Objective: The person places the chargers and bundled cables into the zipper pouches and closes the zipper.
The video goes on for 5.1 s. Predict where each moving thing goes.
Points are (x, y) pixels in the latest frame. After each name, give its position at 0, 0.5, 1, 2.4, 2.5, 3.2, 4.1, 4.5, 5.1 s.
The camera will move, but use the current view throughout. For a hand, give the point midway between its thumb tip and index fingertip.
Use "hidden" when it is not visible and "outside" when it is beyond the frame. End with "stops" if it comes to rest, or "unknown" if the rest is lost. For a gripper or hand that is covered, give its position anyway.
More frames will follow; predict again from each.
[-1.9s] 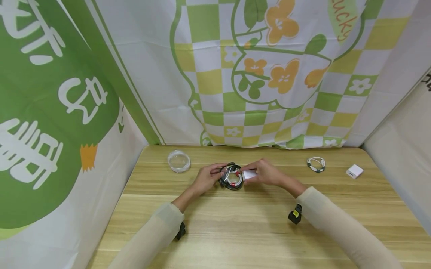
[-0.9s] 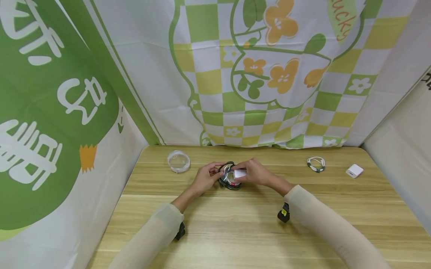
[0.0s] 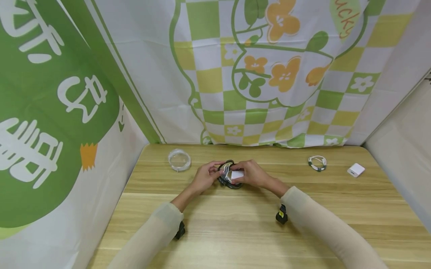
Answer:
left hand: (219, 167) (219, 167) (219, 166) (220, 165) (221, 166) (224, 165) (227, 159) (228, 162) (226, 165)
right hand: (225, 174) (227, 174) (228, 174) (231, 170) (232, 170) (237, 162) (232, 173) (234, 171) (236, 171)

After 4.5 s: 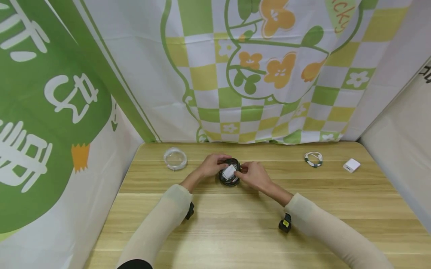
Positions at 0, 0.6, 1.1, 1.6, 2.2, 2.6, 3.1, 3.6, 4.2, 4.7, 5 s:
left hand: (224, 160) (222, 163) (221, 165) (220, 168) (230, 159) (233, 165) (230, 166) stops
right hand: (230, 169) (232, 169) (234, 165) (234, 161) (239, 163) (238, 168) (239, 165) (238, 162) (241, 165) (240, 174) (240, 175)

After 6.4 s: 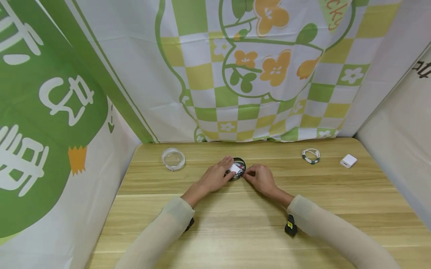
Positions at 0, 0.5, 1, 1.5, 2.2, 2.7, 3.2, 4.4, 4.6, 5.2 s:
right hand: (237, 174) (239, 172) (241, 166) (241, 165) (241, 172) (237, 178) (239, 175) (240, 168) (240, 170) (234, 175)

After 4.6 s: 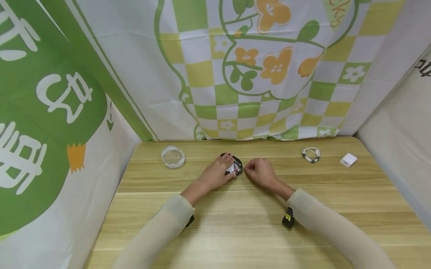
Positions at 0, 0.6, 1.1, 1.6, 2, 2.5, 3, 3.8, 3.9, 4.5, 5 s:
right hand: (240, 169) (233, 174) (235, 172) (236, 166) (237, 162) (237, 162) (236, 166) (235, 169) (236, 168) (238, 160) (237, 160)

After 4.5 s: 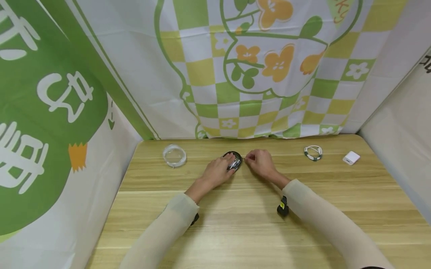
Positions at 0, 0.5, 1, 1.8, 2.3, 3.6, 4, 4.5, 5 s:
right hand: (239, 159) (239, 158) (238, 164) (233, 171) (237, 167) (232, 172) (235, 170) (236, 163) (237, 160)

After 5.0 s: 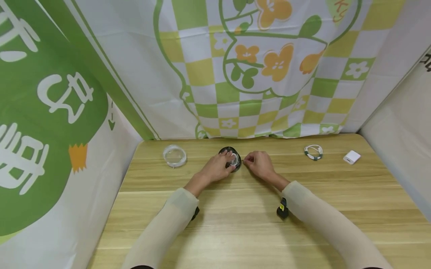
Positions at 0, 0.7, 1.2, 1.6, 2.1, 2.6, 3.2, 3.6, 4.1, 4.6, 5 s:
left hand: (229, 160) (231, 154) (231, 153) (229, 150) (218, 149) (202, 147) (180, 144) (175, 146) (175, 148) stops
right hand: (238, 160) (240, 156) (240, 156) (240, 154) (246, 157) (260, 154) (278, 152) (286, 150) (297, 149) (301, 150) (301, 150)

